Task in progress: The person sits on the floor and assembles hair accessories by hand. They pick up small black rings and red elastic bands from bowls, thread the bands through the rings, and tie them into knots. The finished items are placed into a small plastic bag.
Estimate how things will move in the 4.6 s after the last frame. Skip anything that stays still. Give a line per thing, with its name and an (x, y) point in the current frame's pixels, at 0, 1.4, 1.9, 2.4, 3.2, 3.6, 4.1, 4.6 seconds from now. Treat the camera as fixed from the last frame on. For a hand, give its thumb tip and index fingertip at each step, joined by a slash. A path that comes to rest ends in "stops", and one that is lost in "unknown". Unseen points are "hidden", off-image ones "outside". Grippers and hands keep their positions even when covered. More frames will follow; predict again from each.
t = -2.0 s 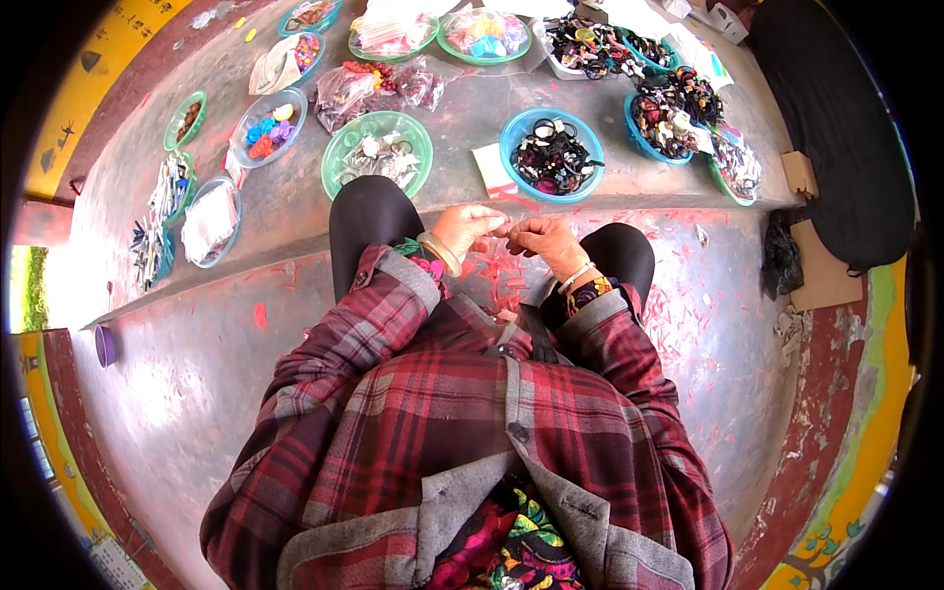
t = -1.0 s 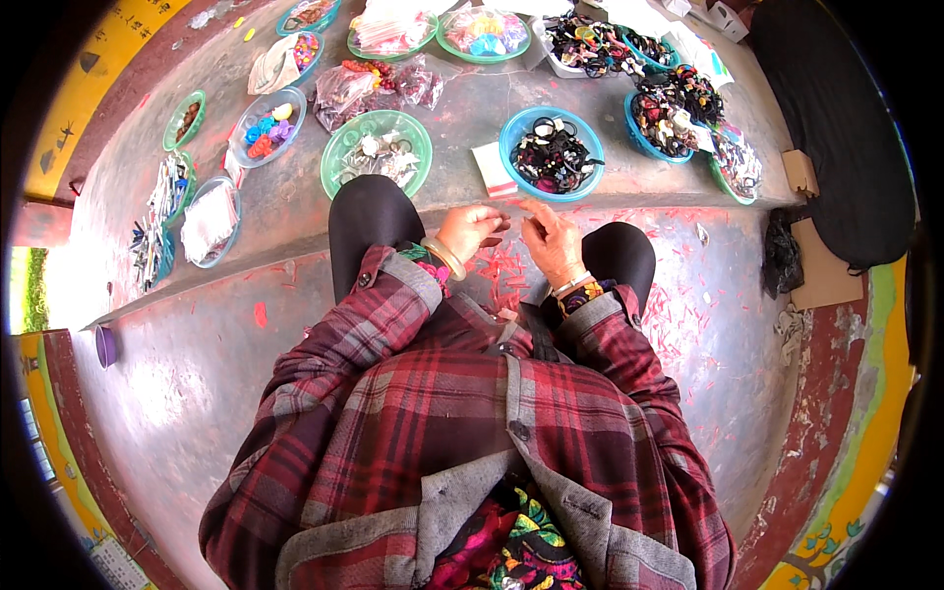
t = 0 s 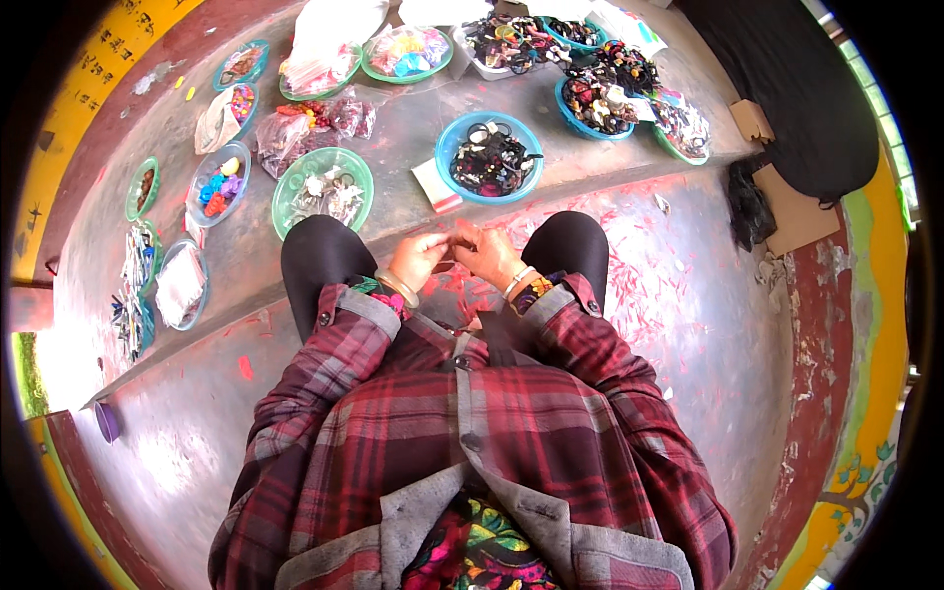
black elastic hair ring: hidden hidden hidden (484, 170) (518, 147) (502, 153) (445, 225) (456, 234)
small clear plastic bag: (448, 246) (435, 232) (443, 240) (447, 239) (450, 239) (446, 235) (445, 241) (453, 238)
left hand: (444, 246)/(455, 236) (428, 234)/(439, 234) (437, 242)/(447, 243) (439, 240)/(449, 243) (440, 240)/(451, 242) (439, 237)/(449, 238) (437, 233)/(447, 227) (452, 247)/(457, 232)
right hand: (458, 247)/(454, 242) (489, 177)/(486, 174) (477, 186)/(478, 180) (476, 177)/(482, 172) (517, 145)/(523, 147) (504, 148)/(503, 146) (460, 214)/(453, 207) (459, 222)/(455, 217)

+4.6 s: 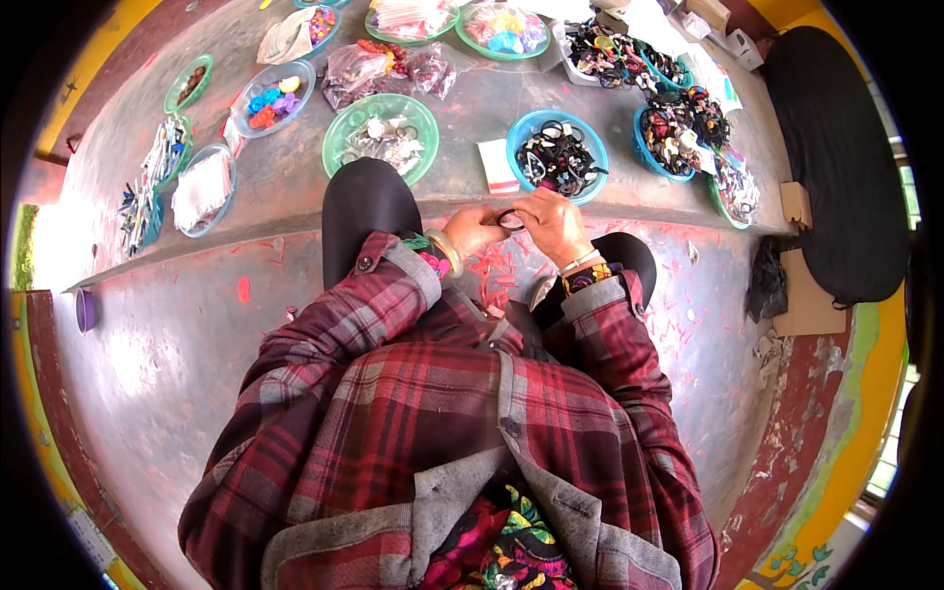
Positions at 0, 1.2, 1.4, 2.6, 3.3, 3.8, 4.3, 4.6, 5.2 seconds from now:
small clear plastic bag: (506, 224) (501, 225) (501, 223) (533, 200) (534, 204) (518, 206) (513, 209) stops
left hand: (499, 232)/(507, 219) (503, 217)/(510, 212) (500, 208)/(507, 206) (497, 219)/(498, 222) (474, 291)/(511, 287) unknown
right hand: (523, 211)/(520, 205) (539, 212)/(517, 201) (538, 200)/(530, 179) (558, 207)/(552, 208) (555, 206)/(550, 210) (537, 208)/(533, 211) (531, 208)/(526, 212) stops

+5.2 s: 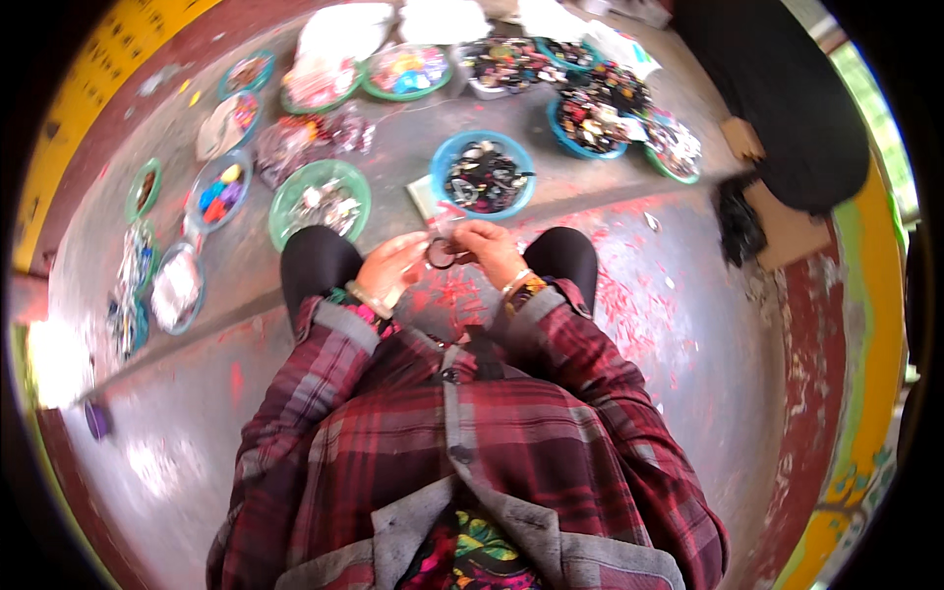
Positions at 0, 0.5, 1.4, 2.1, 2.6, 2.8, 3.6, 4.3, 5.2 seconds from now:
black elastic hair ring: (441, 254) (434, 275) (432, 289) hidden hidden hidden hidden hidden hidden
small clear plastic bag: (441, 240) (433, 264) (434, 278) (439, 275) (441, 277) (440, 278) (440, 272) (441, 266) (409, 242)
left hand: (417, 247)/(425, 237) (416, 242)/(427, 240) (439, 267)/(449, 262) (442, 280)/(453, 274) (439, 283)/(450, 276) (440, 282)/(450, 277) (441, 276)/(449, 273) (439, 270)/(445, 267) (397, 244)/(406, 241)
right hand: (461, 231)/(454, 235) (449, 246)/(444, 255) (444, 260)/(441, 256) (445, 267)/(446, 265) (443, 270)/(449, 269) (443, 271)/(449, 269) (444, 265)/(446, 264) (449, 257)/(448, 253) (457, 256)/(455, 256)

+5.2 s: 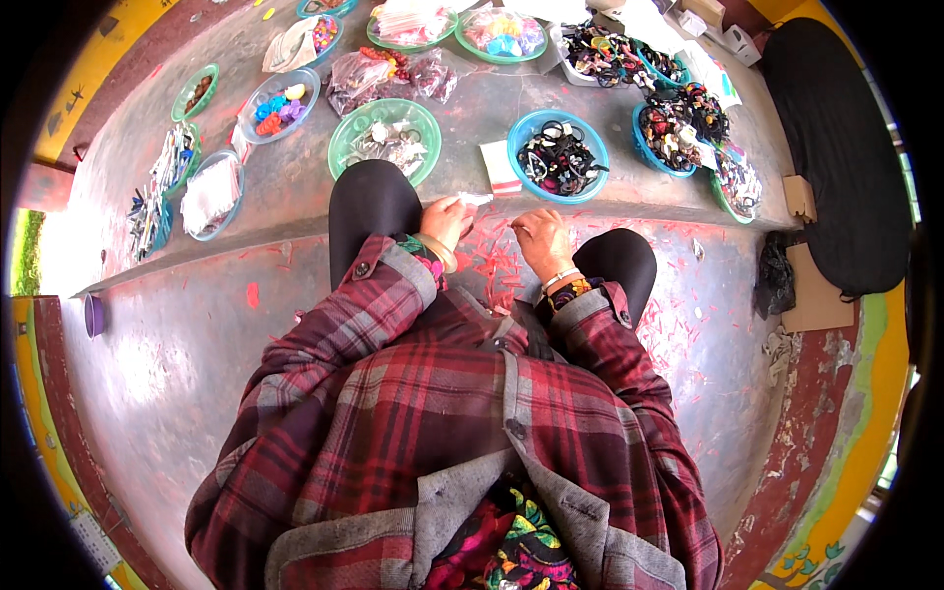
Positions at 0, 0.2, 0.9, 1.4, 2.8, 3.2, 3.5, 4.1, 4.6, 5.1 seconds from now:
right hand: (520, 227)/(518, 227) (516, 234)/(514, 228) (520, 239)/(508, 223) (519, 244)/(503, 226) (525, 219)/(514, 219) (543, 235)/(536, 221) (520, 227)/(503, 209) (513, 223)/(517, 192) (568, 188)/(538, 173) (549, 204)/(554, 179)

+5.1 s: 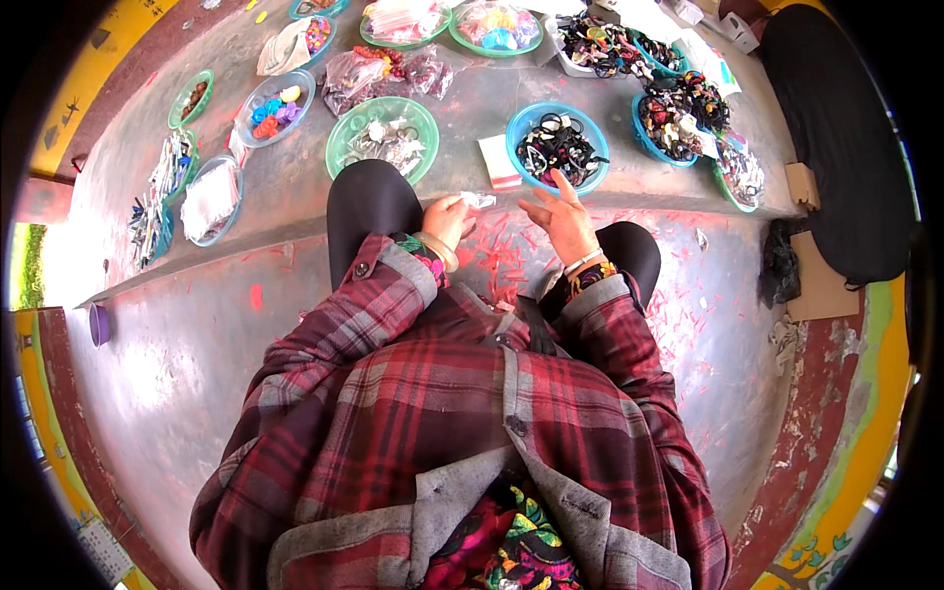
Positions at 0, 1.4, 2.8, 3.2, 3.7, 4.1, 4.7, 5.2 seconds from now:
small clear plastic bag: (476, 201) (501, 231) (499, 228) (501, 232) (504, 230) (511, 218) (508, 225) (508, 232)
left hand: (465, 200)/(474, 199) (493, 208)/(501, 211) (489, 204)/(496, 208) (498, 212)/(505, 214) (493, 206)/(502, 208) (497, 213)/(497, 196) (499, 221)/(494, 219) (487, 201)/(491, 207)
right hand: (550, 198)/(555, 173) (521, 213)/(515, 207) (529, 206)/(520, 199) (516, 218)/(511, 215) (522, 210)/(517, 210) (519, 215)/(517, 213) (517, 218)/(514, 217) (529, 206)/(524, 211)

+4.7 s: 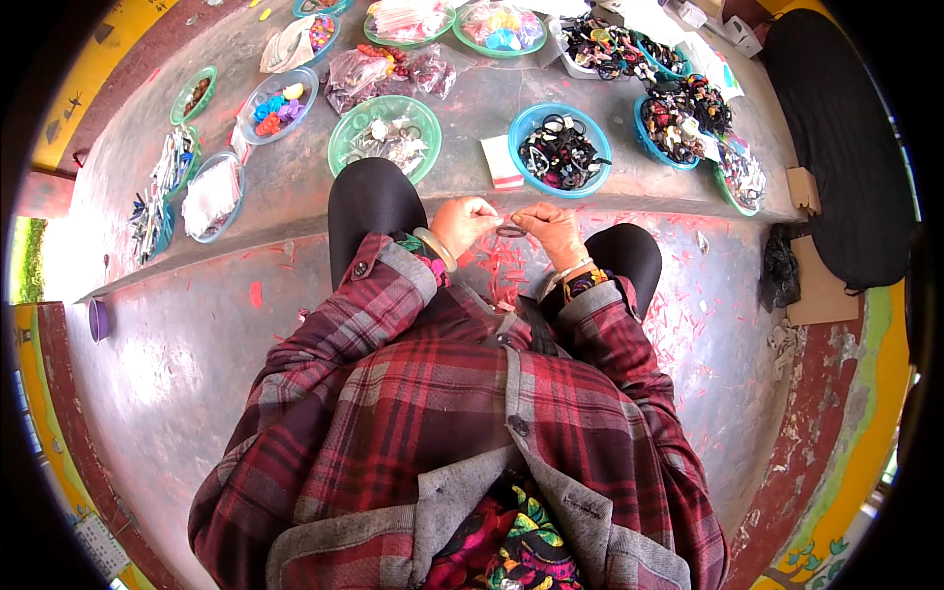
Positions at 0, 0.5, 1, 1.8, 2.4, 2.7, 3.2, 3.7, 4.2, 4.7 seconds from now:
black elastic hair ring: (510, 232) (510, 244) (519, 231) (351, 170) (410, 132) stops
small clear plastic bag: (509, 226) (509, 232) (523, 219) (353, 167) (409, 131) stops
small clear plastic bag: hidden hidden hidden hidden hidden hidden (499, 160) (499, 160) (495, 167) (512, 209)
left hand: (500, 222)/(495, 220) (489, 201)/(493, 207) (505, 224)/(506, 224) (338, 173)/(340, 173) (364, 116)/(374, 118) (474, 189)/(482, 196) (499, 241)/(499, 243) (500, 241)/(498, 243) (499, 232)/(497, 234) (498, 199)/(492, 183)
right hand: (518, 219)/(515, 218) (530, 206)/(525, 212) (550, 194)/(544, 200) (547, 199)/(535, 201) (515, 222)/(508, 226) (506, 228)/(507, 215) (507, 195)/(504, 175) (502, 198)/(500, 193) (507, 173)/(507, 170) (527, 211)/(520, 211)

